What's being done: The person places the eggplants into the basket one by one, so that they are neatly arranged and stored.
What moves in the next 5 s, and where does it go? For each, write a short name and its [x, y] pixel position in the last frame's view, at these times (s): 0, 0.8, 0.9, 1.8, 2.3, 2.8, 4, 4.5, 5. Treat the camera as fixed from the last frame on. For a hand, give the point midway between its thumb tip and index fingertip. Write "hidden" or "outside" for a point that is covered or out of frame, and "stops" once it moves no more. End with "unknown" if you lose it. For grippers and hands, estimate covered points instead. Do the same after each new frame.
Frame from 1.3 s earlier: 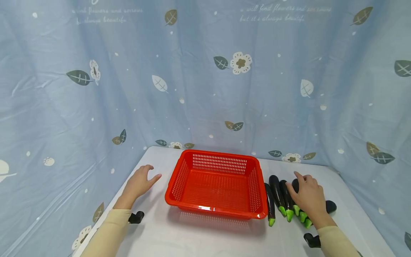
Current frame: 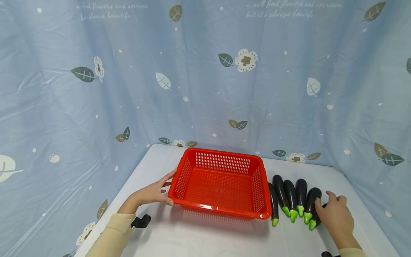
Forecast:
dark purple eggplant with green stem: [321, 214] [323, 213] [323, 213] [322, 208] [321, 204] [315, 198] [291, 190] [285, 184] [280, 179]
right hand: [327, 201] [331, 208] [331, 208] [329, 201] [326, 194] [319, 189] [293, 179] [285, 175] [280, 169]

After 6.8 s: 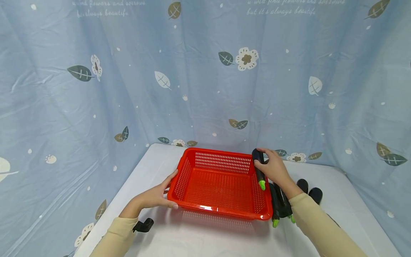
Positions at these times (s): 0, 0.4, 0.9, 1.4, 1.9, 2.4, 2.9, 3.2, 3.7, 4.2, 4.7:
dark purple eggplant with green stem: [259, 168] [253, 166] [246, 167] [238, 170] [230, 173] [223, 174] [216, 175] [213, 175] [208, 177] [205, 177] [202, 180]
right hand: [256, 156] [250, 155] [241, 156] [233, 159] [224, 162] [217, 164] [210, 165] [207, 165] [202, 167] [198, 169] [195, 172]

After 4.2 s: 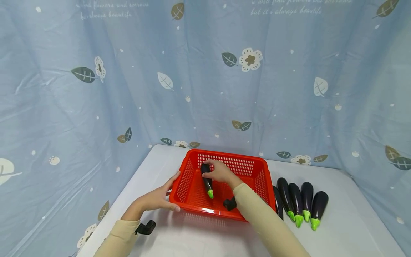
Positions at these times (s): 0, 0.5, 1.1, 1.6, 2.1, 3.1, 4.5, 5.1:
dark purple eggplant with green stem: [207, 179] [205, 182] [202, 185] stops
right hand: [201, 171] [198, 174] [197, 178] [198, 178] [202, 178] [209, 176] [221, 171] [227, 170]

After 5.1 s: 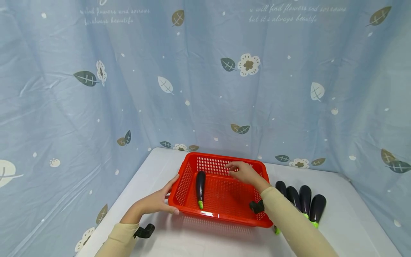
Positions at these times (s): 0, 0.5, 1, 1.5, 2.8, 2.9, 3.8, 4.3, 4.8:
right hand: [226, 173] [232, 170] [238, 167] [244, 165] [260, 165] [261, 165] [271, 171] [276, 177] [284, 180]

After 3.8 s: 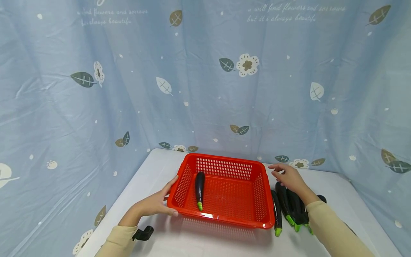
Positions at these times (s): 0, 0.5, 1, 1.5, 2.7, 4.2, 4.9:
dark purple eggplant with green stem: [322, 200] [322, 200] [322, 200] [322, 200] [322, 200] [309, 208] [309, 209]
right hand: [271, 172] [275, 177] [284, 181] [294, 184] [315, 190] [320, 202] [320, 202]

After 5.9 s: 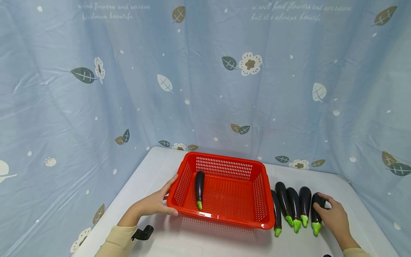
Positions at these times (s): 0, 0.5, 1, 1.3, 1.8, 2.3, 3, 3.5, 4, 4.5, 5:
dark purple eggplant with green stem: [317, 211] [319, 208] [317, 206] [315, 203] [311, 201] [304, 200] [297, 198] [292, 197] [288, 195] [284, 191] [280, 186]
right hand: [321, 201] [321, 198] [320, 195] [317, 193] [312, 191] [305, 190] [297, 189] [291, 188] [286, 186] [282, 181] [278, 176]

